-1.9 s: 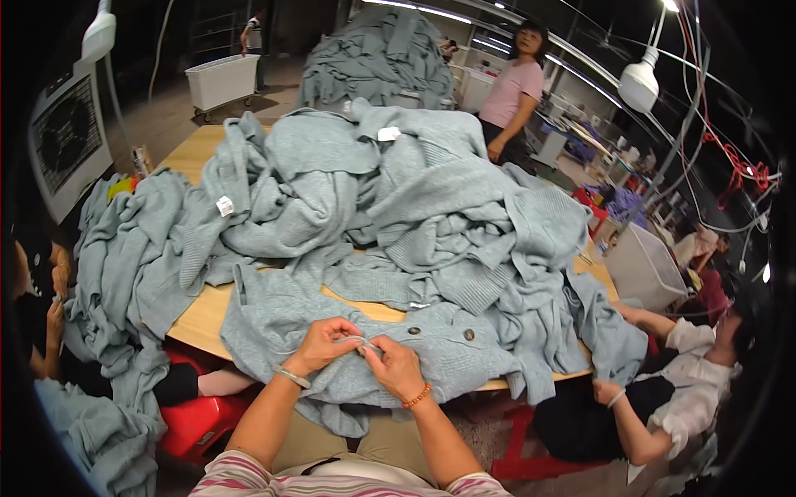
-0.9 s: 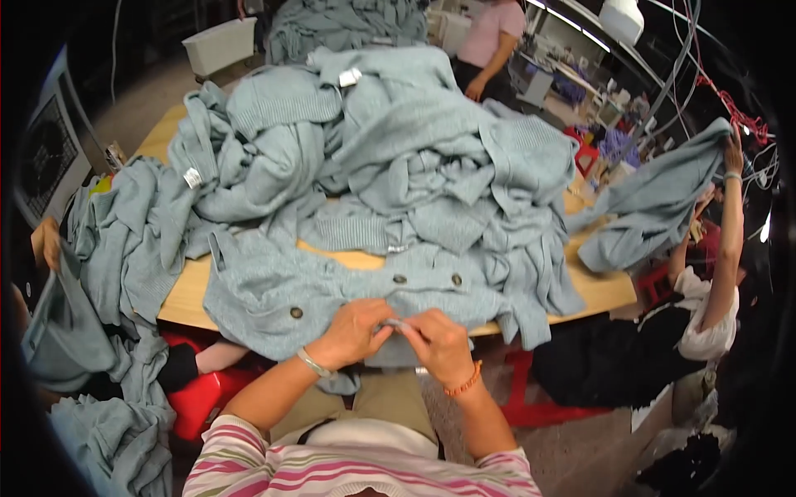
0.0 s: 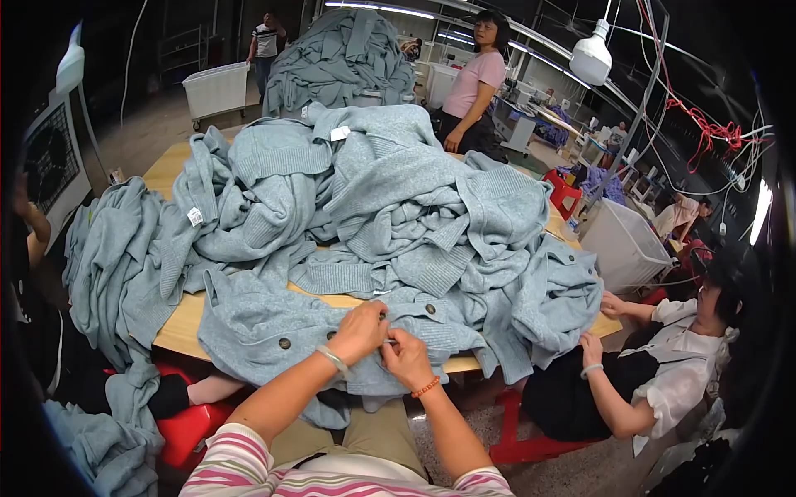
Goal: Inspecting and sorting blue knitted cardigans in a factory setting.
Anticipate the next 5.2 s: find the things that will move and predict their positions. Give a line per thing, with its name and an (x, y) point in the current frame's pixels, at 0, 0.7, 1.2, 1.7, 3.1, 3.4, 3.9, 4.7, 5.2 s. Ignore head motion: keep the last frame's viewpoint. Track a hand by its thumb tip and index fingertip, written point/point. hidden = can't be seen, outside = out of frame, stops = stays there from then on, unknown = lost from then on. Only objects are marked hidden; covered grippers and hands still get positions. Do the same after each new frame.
left hand: (386, 321)/(382, 310) (374, 316)/(366, 306) (380, 330)/(371, 331) (383, 338)/(379, 338) (373, 348)/(370, 341) (374, 340)/(371, 334) (434, 341)/(434, 326) (443, 350)/(439, 345) (425, 355)/(426, 349)
right hand: (383, 342)/(383, 335) (374, 342)/(376, 334) (376, 356)/(379, 346) (380, 350)/(388, 330) (386, 352)/(386, 353) (429, 369)/(433, 364) (440, 365)/(439, 358) (443, 361)/(446, 343) (440, 362)/(439, 349)

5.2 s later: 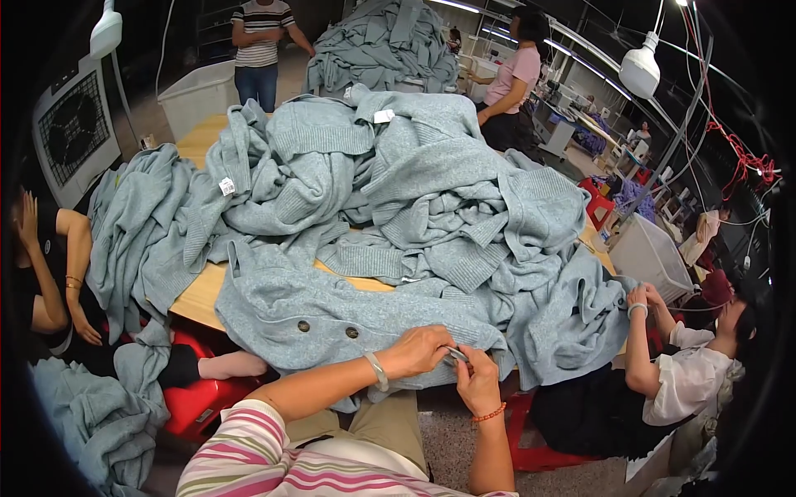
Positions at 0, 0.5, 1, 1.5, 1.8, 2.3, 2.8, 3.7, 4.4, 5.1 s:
blue knitted cardigan with dark buttons: hidden hidden hidden hidden hidden hidden hidden (437, 184) (426, 142) (456, 268)
left hand: (446, 350)/(448, 344) (442, 347)/(445, 343) (439, 350)/(441, 348) (363, 339)/(363, 313) (262, 315)/(246, 295) (395, 449)/(410, 441) (378, 340)/(387, 334) (319, 345)/(320, 329) (310, 335)/(304, 314) (360, 342)/(356, 310)
right hand: (460, 359)/(461, 346) (462, 359)/(457, 346) (457, 364)/(453, 355) (498, 344)/(495, 345) (440, 347)/(446, 328) (417, 353)/(448, 311) unknown

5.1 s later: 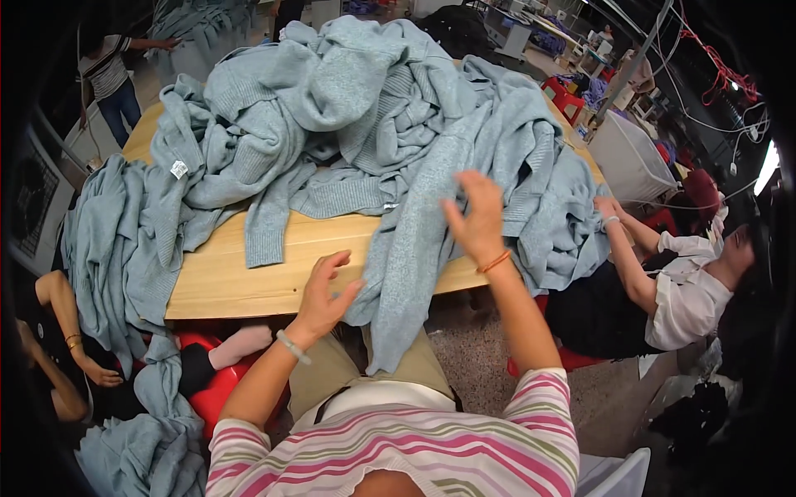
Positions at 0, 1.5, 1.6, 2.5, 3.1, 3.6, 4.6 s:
blue knitted cardigan with dark buttons: (442, 186) (343, 251) (337, 251) (378, 175) (348, 241) (374, 238) (303, 253)
left hand: (360, 286)/(347, 253) (306, 256)/(292, 233) (298, 259)/(290, 242) (174, 152)/(237, 96) (268, 257)/(261, 232) (268, 183)/(276, 188) (178, 210)/(170, 197)
right hand: (446, 203)/(458, 177) (413, 180)/(423, 146) (409, 186)/(418, 150) outside (411, 260)/(415, 236) (445, 237)/(455, 226) (392, 238)/(399, 234)

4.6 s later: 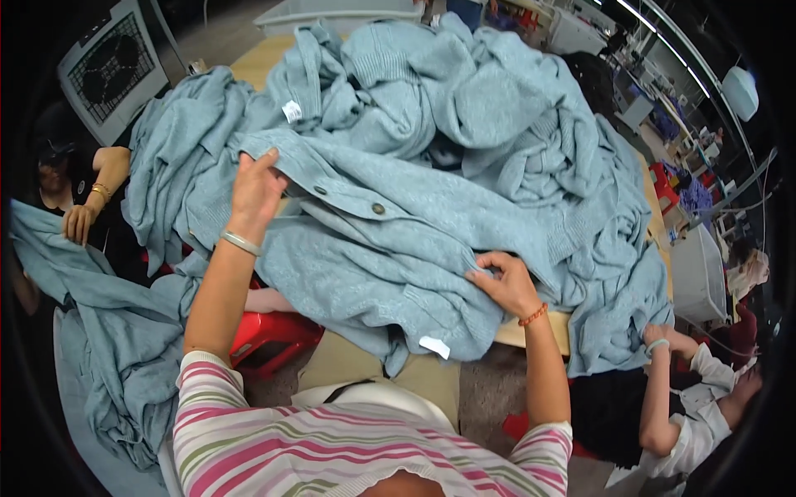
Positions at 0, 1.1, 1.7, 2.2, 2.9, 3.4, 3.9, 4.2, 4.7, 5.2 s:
blue knitted cardigan with dark buttons: (386, 248) (417, 238) (400, 255) (394, 260) (401, 258) (401, 253) (400, 257) (418, 257) (405, 258) (411, 261)
left hand: (275, 152)/(270, 135) (286, 146)/(284, 130) (306, 245)/(307, 229) (311, 268)/(323, 227) (316, 251)/(315, 234) (318, 204)/(313, 203) (355, 234)/(351, 234) (352, 273)/(351, 263) (351, 296)/(359, 286) (377, 205)/(388, 187)
right hand: (475, 270)/(482, 269) (575, 192)/(570, 181) (474, 295)/(485, 295) (521, 280)/(530, 280) (495, 289)/(495, 281) (515, 266)/(514, 267) (548, 269)/(560, 255) (363, 288)/(360, 263) (370, 305)/(371, 298) (379, 303)/(377, 295)

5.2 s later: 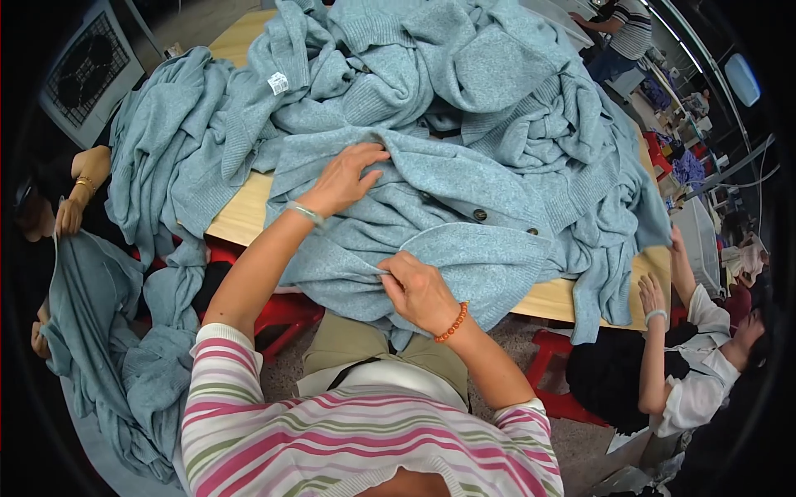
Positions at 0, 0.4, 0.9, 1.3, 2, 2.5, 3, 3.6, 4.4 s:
blue knitted cardigan with dark buttons: (417, 230) (407, 221) (419, 222) (420, 223) (405, 222) (410, 232) (400, 224) (424, 228) (427, 228)
left hand: (377, 173)/(387, 154) (391, 160)/(388, 154) (378, 234)/(379, 235) (376, 258)/(384, 242) (373, 251)/(376, 248) (341, 215)/(348, 203) (405, 266)/(414, 253) (400, 188)/(403, 182) (418, 237)/(415, 237)
right hand: (387, 277)/(385, 268) (388, 271)/(386, 260) (388, 257)/(393, 237) (391, 262)/(393, 243) (401, 258)/(395, 249) (418, 259)/(420, 248) (431, 272)/(431, 264) (411, 265)/(413, 256) (422, 257)/(430, 236)

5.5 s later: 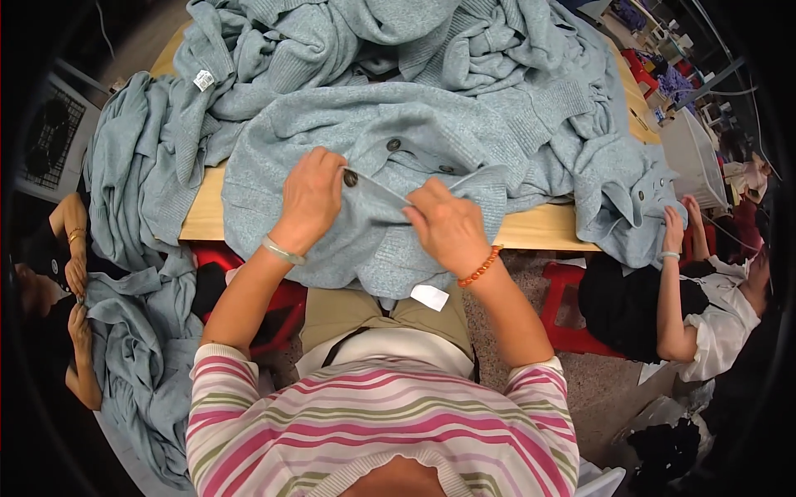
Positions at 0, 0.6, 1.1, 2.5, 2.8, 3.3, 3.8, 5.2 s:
blue knitted cardigan with dark buttons: (371, 186) (376, 184) (372, 179) (383, 181) (378, 181) (368, 185) (371, 182) (338, 191)
left hand: (345, 173)/(347, 166) (392, 152)/(392, 144) (438, 181)/(434, 185) (401, 176)/(406, 169) (417, 166)/(427, 157) (424, 169)/(432, 157) (469, 188)/(463, 184) (443, 224)/(445, 214)
right hand: (409, 211)/(413, 204) (438, 200)/(439, 194) (440, 200)/(444, 178) (451, 223)/(462, 219) (461, 229)/(464, 220) (466, 221)/(465, 210) (468, 219)/(467, 205) (476, 226)/(465, 218)

